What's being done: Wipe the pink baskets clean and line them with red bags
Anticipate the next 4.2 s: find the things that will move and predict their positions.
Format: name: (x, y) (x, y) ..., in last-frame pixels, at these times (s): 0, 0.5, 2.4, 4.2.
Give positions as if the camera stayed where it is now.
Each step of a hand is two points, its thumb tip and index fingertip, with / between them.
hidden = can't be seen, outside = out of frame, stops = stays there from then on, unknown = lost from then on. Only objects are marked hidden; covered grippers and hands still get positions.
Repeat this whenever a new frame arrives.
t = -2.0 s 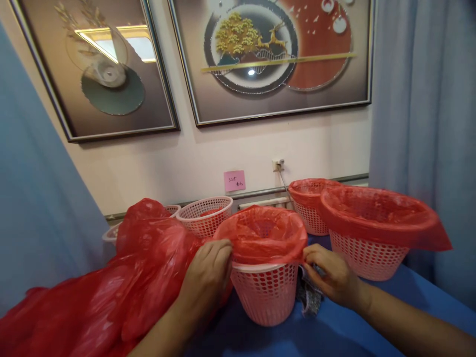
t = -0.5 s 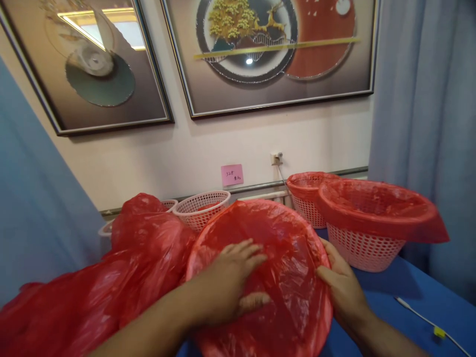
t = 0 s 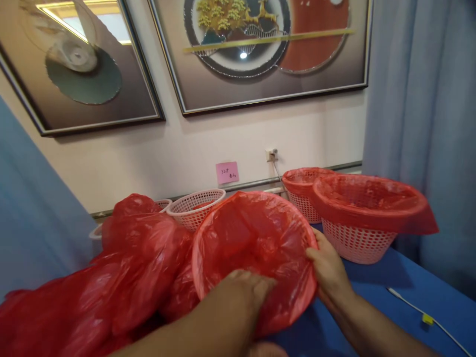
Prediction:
pink perforated basket: (255, 263) (250, 241) (266, 209) (266, 209)
red liner bag: (254, 256) (240, 209) (264, 193) (264, 193)
pink perforated basket: (196, 209) (196, 209) (202, 219) (270, 300)
left hand: (280, 332)/(280, 285) (225, 228)/(228, 230) (211, 206)/(213, 210) (247, 348)/(240, 325)
right hand: (301, 253)/(296, 228) (290, 261)/(292, 242) (300, 285)/(290, 275) (329, 277)/(319, 249)

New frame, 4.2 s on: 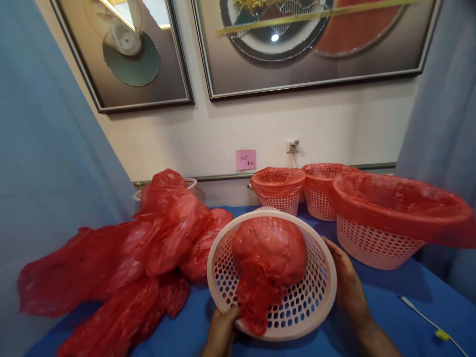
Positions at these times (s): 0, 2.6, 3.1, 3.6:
pink perforated basket: (271, 275) (282, 273) (280, 271) (278, 269)
filled red bag: (268, 260) hidden hidden (218, 200)
right hand: (331, 265)/(326, 240) (324, 290)/(325, 290) unknown

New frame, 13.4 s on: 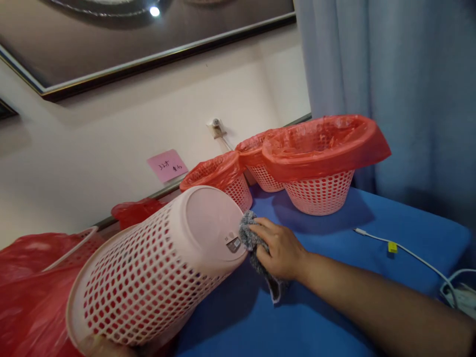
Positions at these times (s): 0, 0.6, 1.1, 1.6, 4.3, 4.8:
pink perforated basket: hidden hidden (173, 260) (180, 272) hidden hidden
grey cleaning cloth: (258, 250) (245, 261) (258, 258) (271, 271) (251, 254) (258, 270)
right hand: (260, 245)/(245, 228) (264, 276)/(236, 261) (265, 255)/(242, 247) (261, 240)/(253, 238) (252, 253)/(241, 227) (256, 260)/(247, 243)

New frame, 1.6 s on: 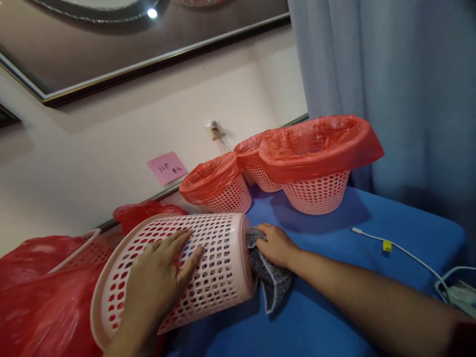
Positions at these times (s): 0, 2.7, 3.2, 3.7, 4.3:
pink perforated basket: (178, 275) hidden hidden hidden (159, 290)
grey cleaning cloth: (269, 272) (248, 255) (256, 271) (264, 290) (277, 307)
right hand: (258, 242)/(251, 240) (249, 255)/(239, 229) (253, 261)/(245, 245) (256, 277)/(251, 264) (256, 278)/(255, 276)

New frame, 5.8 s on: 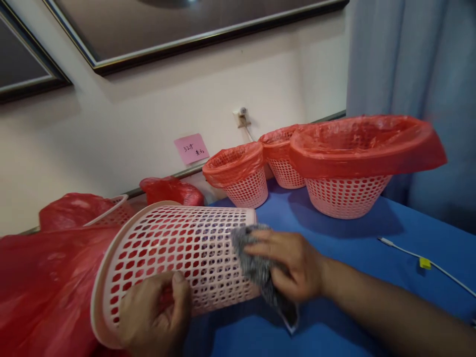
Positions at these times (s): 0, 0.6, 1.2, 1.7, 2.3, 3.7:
pink perforated basket: (178, 266) (173, 275) (170, 278) (172, 272) (183, 262) (174, 264)
grey cleaning cloth: (262, 268) (271, 258) (270, 252) (275, 259) (281, 243) (279, 268)
left hand: (179, 274)/(182, 281) (168, 259)/(161, 244) (165, 264)/(161, 242) (168, 262)/(161, 242) (177, 259)/(172, 247) (183, 272)/(184, 272)
right hand: (273, 265)/(244, 248) (274, 246)/(243, 230) (269, 233)/(249, 217) (264, 232)/(254, 225) (279, 223)/(259, 208) (261, 242)/(256, 244)

